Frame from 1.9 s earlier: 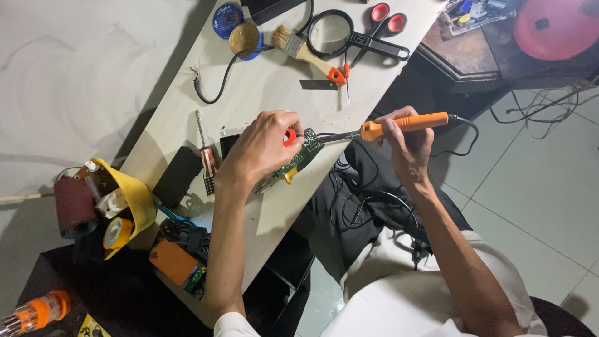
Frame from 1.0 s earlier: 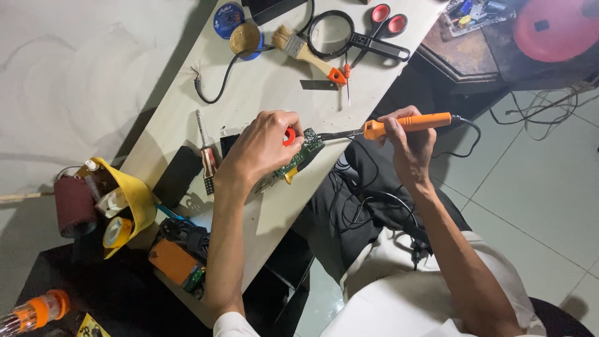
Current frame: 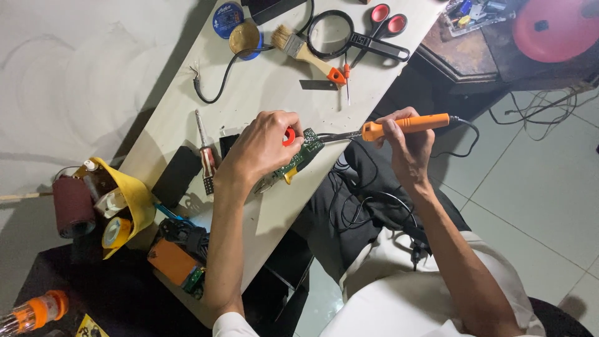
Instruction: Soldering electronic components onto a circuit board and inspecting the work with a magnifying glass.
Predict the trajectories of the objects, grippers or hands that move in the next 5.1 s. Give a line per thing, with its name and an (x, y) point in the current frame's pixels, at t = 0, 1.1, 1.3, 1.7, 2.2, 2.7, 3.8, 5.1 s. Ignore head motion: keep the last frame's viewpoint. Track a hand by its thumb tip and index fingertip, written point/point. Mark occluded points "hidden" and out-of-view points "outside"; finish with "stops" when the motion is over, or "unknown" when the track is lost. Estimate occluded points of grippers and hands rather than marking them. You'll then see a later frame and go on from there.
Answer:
orange soldering iron: (388, 127) (391, 125) (389, 127) (394, 126) (404, 123) (420, 109) (448, 31) outside
red solder wire spool: (288, 137) (289, 136) (289, 136) (287, 137) (286, 135) (280, 134) (269, 134) (257, 131)
left hand: (298, 140)/(298, 142) (297, 139)/(297, 141) (296, 140)/(297, 142) (296, 140)/(297, 143) (295, 140)/(295, 143) (292, 138)/(292, 139) (280, 138)/(281, 141) (265, 134)/(268, 139)
right hand: (386, 121)/(380, 123) (389, 120)/(383, 120) (388, 120)/(380, 122) (392, 118)/(385, 119) (406, 112)/(394, 117) (436, 99)/(419, 106) (457, 16)/(446, 13) outside

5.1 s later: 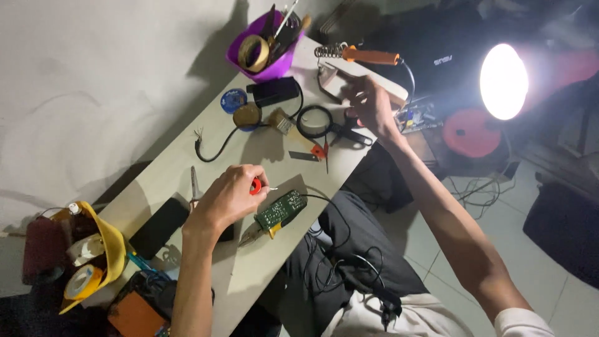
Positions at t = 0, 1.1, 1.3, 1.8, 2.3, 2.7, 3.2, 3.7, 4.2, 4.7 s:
red solder wire spool: (255, 186) (263, 187) (264, 189) (264, 188) (264, 188) (264, 188) (264, 188) (272, 195) (279, 197) (279, 197)
black magnifying glass: (329, 126) (334, 219) (333, 223) (333, 221) (331, 222) (331, 223) (331, 223) (333, 228) (336, 227) (339, 225)
left hand: (262, 189)/(263, 193) (268, 192)/(268, 197) (268, 191)/(268, 197) (268, 191)/(268, 198) (269, 191)/(269, 198) (269, 190)/(270, 196) (270, 190)/(270, 196) (280, 196)/(282, 200) (287, 200)/(288, 200) (286, 199)/(286, 201)
right hand: (345, 93)/(347, 86) (342, 233)/(343, 214) (343, 235)/(344, 217) (342, 233)/(342, 216) (341, 233)/(341, 219) (341, 233)/(341, 219) (341, 236)/(340, 219) (342, 239)/(343, 222) (345, 238)/(347, 221) (347, 235)/(347, 219)

